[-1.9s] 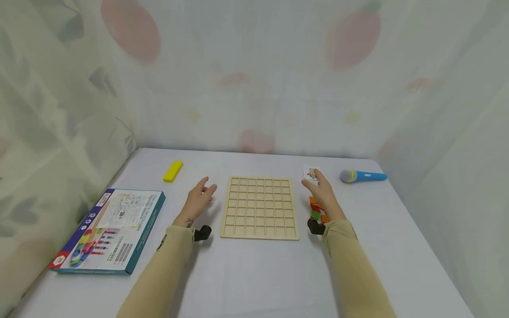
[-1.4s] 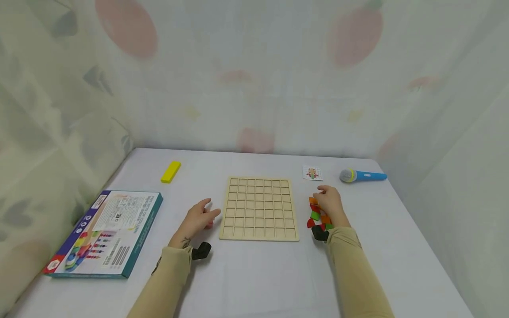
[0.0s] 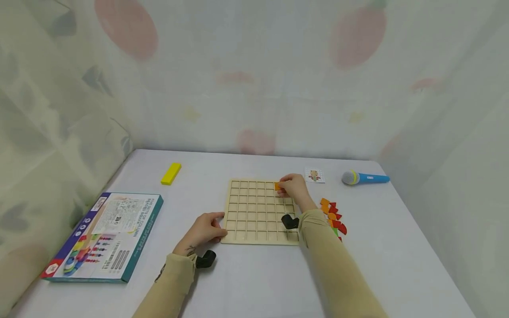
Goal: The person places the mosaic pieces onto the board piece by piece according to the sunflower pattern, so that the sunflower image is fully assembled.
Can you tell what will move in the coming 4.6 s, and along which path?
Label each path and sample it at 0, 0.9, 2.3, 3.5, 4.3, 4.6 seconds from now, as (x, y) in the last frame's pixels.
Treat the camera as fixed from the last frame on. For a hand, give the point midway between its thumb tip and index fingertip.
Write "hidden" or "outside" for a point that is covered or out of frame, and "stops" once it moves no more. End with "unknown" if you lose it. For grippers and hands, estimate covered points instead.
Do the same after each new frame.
orange square tile: (278, 186) (260, 192) stops
red triangle tile: (333, 204) (333, 204) hidden (252, 192) stops
right hand: (274, 183) (257, 190) (317, 193) (246, 190) (304, 183) (325, 205)

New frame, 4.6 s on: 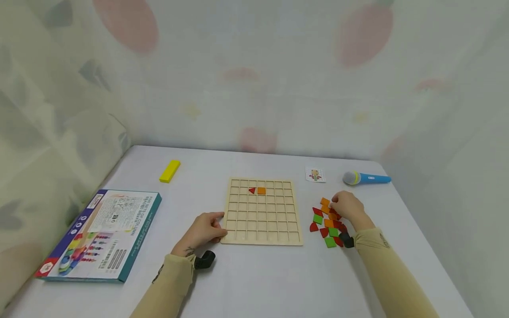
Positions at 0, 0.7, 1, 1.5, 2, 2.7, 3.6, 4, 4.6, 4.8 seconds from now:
red triangle tile: (339, 217) (339, 217) (339, 217) (310, 193) (274, 190) (269, 191) stops
orange round tile: (332, 216) (332, 216) (332, 216) (332, 216) (332, 216) (332, 216) (330, 215) (311, 203) (262, 199) (261, 199)
right hand: (326, 205) (336, 218) (336, 220) (307, 194) (270, 190) (264, 190) (328, 217) (307, 204) (258, 196) (257, 197)

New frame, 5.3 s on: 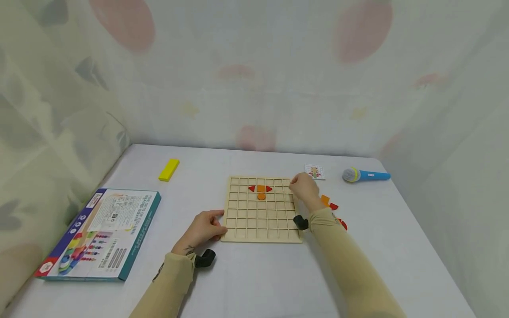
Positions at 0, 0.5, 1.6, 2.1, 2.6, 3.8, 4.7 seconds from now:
orange square tile: (325, 199) (323, 200) (252, 196) stops
orange square tile: (325, 206) (325, 206) (325, 206) (325, 206) hidden (284, 193) (270, 197)
right hand: (286, 188) (320, 203) (245, 193) (246, 193) (297, 190) (278, 191) (271, 193)

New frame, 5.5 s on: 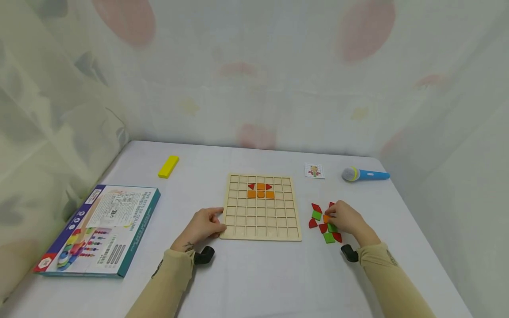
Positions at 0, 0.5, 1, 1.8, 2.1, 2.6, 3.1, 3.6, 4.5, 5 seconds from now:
orange square tile: (326, 218) (322, 204) (271, 203) (260, 202) stops
red triangle tile: (314, 206) (314, 206) (314, 206) (314, 206) (314, 206) (314, 206) (314, 205) (292, 199) (269, 202) (271, 203)
right hand: (322, 220) (316, 207) (267, 200) (257, 201) (282, 197) (311, 211) (310, 210) (288, 200) (265, 202) (278, 191)

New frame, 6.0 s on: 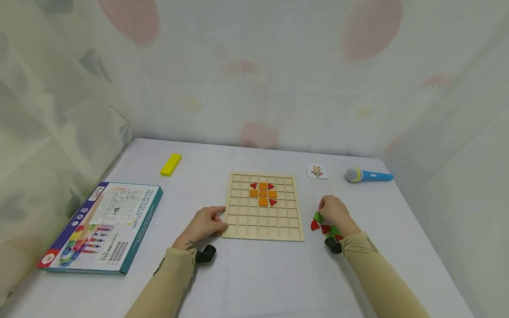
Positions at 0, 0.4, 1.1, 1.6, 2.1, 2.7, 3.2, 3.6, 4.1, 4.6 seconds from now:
red triangle tile: (321, 210) (322, 212) (320, 202) (262, 194) (253, 201) stops
green square tile: (335, 231) (335, 231) (335, 231) (335, 231) (335, 231) (335, 231) (335, 231) (335, 231) (335, 230) (305, 211)
right hand: (316, 213) (320, 211) (314, 205) (258, 193) (247, 202) (247, 202) (264, 187) (313, 209) (330, 233) (300, 213)

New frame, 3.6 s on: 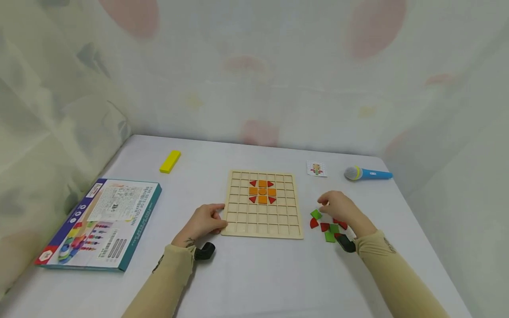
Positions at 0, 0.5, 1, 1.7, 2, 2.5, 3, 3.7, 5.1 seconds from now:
green square tile: (334, 228) (334, 228) (305, 209) (264, 209) stops
green square tile: (316, 214) (316, 214) (316, 214) (316, 214) (316, 214) (315, 215) (300, 211) (263, 218) (263, 217)
green square tile: (329, 237) (329, 237) (329, 237) (329, 237) (329, 237) (329, 237) (329, 237) (329, 237) (304, 228)
right hand: (313, 207) (330, 231) (300, 211) (259, 207) (261, 205) (309, 213) (293, 207) (259, 216) (298, 230)

